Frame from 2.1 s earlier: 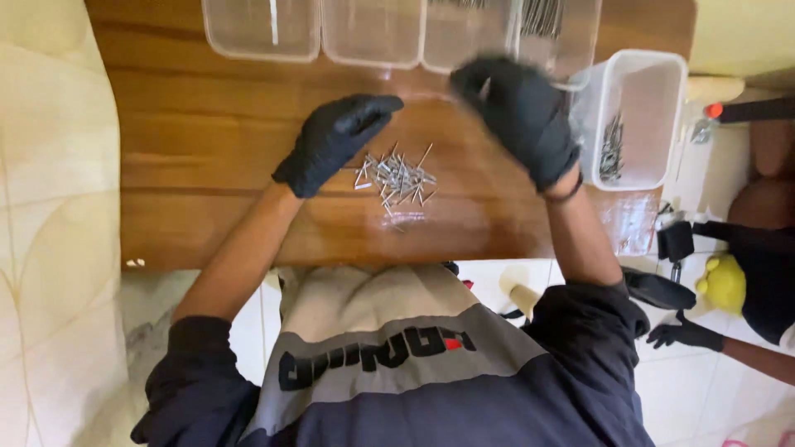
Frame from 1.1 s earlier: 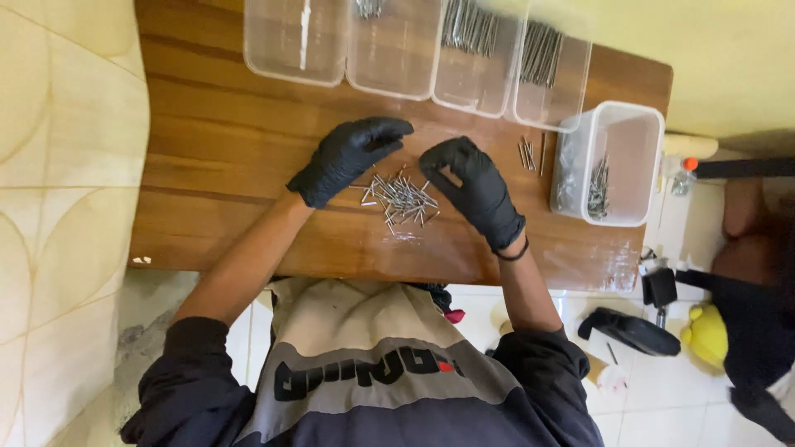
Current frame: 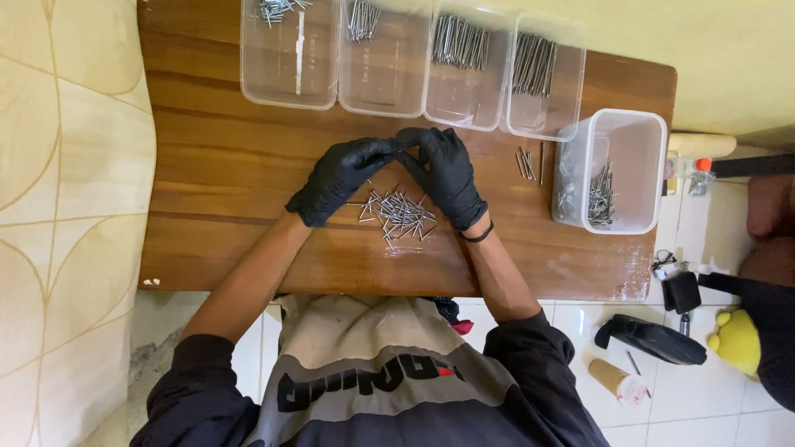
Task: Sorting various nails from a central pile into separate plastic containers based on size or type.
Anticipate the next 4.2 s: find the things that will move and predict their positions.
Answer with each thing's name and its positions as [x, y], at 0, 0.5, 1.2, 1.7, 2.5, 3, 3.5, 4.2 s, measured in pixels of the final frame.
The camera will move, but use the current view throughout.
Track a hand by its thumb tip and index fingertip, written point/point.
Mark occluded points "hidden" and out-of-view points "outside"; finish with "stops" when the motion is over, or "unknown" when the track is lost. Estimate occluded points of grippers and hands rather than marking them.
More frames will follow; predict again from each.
left hand: [388, 159]/[395, 143] [396, 165]/[403, 151] [389, 170]/[400, 152] [393, 164]/[402, 150] [385, 148]/[392, 136] [383, 147]/[390, 133] [387, 149]/[392, 135] [390, 152]/[393, 124]
right hand: [397, 151]/[403, 142] [398, 160]/[403, 150] [479, 25]/[490, 28] [477, 50]/[475, 60] [396, 193]/[402, 190] [373, 196]/[382, 191] [368, 203]/[373, 190] [401, 145]/[407, 132]

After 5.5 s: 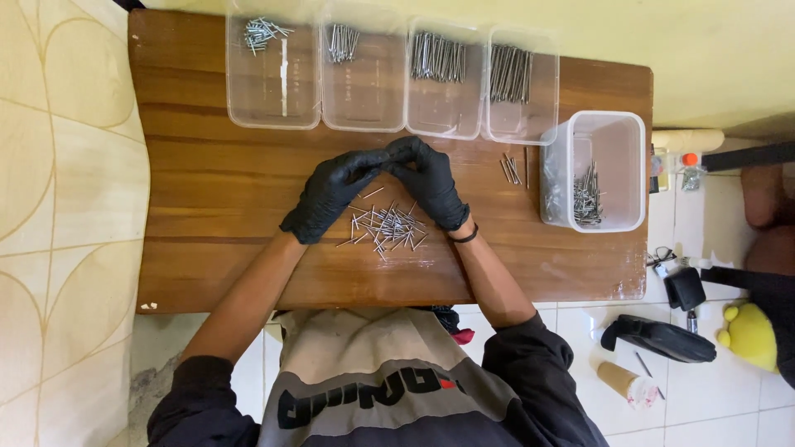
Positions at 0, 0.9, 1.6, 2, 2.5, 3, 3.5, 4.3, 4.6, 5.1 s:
right hand: [383, 166]/[388, 155] [385, 174]/[388, 152] [446, 34]/[455, 36] [429, 77]/[433, 78] [399, 210]/[405, 207] [402, 212]/[402, 210] [391, 180]/[391, 165] [380, 174]/[386, 164] stops

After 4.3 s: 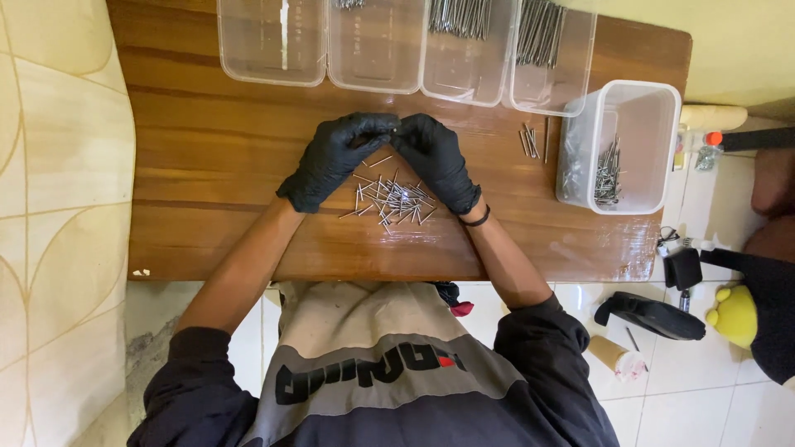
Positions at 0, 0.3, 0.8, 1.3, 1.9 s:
short steel nail: [394, 130] [395, 134] [395, 132] [408, 102] hidden
left hand: [389, 136]/[396, 120] [390, 137]/[392, 122] [394, 137]/[396, 122] [387, 133]/[391, 122] [382, 151]/[387, 131]
right hand: [390, 143]/[397, 132] [394, 143]/[398, 132] [392, 143]/[398, 128] [422, 97]/[424, 88] outside

